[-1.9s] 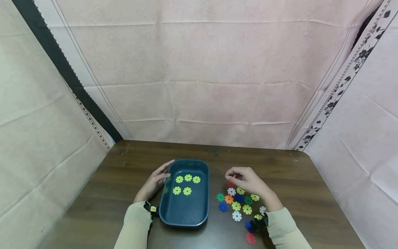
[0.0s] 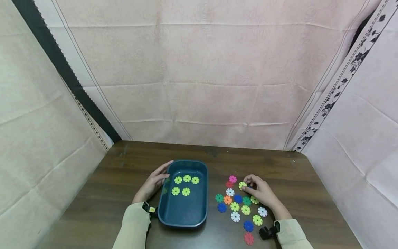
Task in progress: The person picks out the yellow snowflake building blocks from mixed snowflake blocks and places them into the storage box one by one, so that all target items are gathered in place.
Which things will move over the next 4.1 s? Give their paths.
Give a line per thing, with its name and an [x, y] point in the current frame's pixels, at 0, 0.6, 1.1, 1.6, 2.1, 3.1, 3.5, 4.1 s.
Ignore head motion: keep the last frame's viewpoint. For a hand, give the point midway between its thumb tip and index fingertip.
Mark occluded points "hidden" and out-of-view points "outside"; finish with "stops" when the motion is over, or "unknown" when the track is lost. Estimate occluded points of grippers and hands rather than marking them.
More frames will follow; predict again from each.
yellow snowflake block: [243, 185] [241, 181] [222, 178] [196, 183] [195, 189] stops
right hand: [242, 185] [240, 180] [220, 177] [194, 182] [191, 187] [195, 181] [198, 182] [208, 177]

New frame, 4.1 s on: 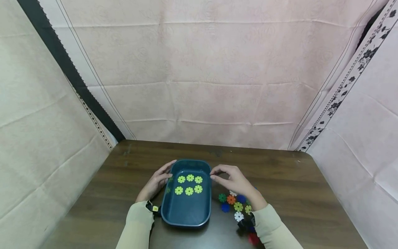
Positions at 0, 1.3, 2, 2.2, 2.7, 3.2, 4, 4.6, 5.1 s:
yellow snowflake block: hidden [258, 200] [259, 199] [260, 198] [260, 197] [259, 194] [260, 193] [238, 182] [204, 182]
right hand: [211, 177] [259, 199] [259, 199] [260, 198] [260, 197] [260, 195] [260, 193] [239, 181] [204, 181]

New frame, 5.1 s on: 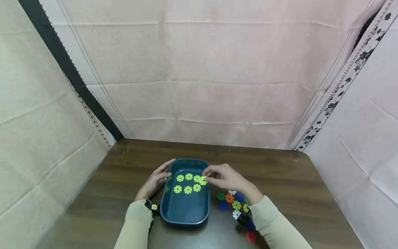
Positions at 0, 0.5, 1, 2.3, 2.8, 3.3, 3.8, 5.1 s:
yellow snowflake block: [203, 181] [178, 199] [175, 206] stops
right hand: [202, 179] [176, 196] [174, 197] [176, 199] [184, 196] [204, 189] [226, 190] [247, 208]

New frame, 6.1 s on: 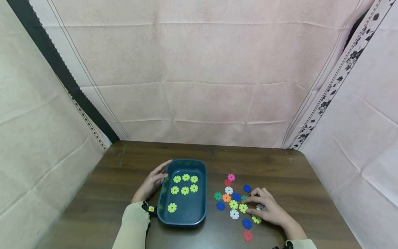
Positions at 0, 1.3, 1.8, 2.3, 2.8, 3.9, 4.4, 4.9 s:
yellow snowflake block: [243, 207] [248, 203] [251, 196] [251, 197] [252, 195] [186, 189] [186, 197] [185, 196]
right hand: [243, 208] [249, 201] [252, 194] [252, 195] [253, 194] [185, 186] [182, 194] [182, 194]

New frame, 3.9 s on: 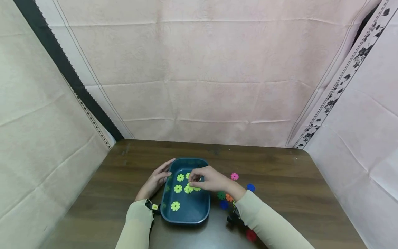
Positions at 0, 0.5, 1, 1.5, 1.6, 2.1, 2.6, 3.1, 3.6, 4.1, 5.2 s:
yellow snowflake block: [190, 187] [189, 195] stops
right hand: [189, 185] [185, 193] [185, 193] [184, 195] [183, 195] [183, 193] [183, 191] [185, 190] [208, 185] [232, 192] [236, 201]

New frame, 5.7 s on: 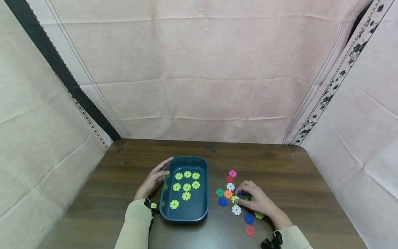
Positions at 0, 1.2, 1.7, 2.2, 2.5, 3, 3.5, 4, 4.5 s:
yellow snowflake block: [235, 200] [237, 197] [238, 196] [239, 194] [239, 191] [222, 192] [198, 192] [194, 198] [192, 200]
right hand: [234, 199] [236, 196] [237, 194] [238, 192] [238, 190] [222, 190] [196, 190] [190, 196] [187, 196]

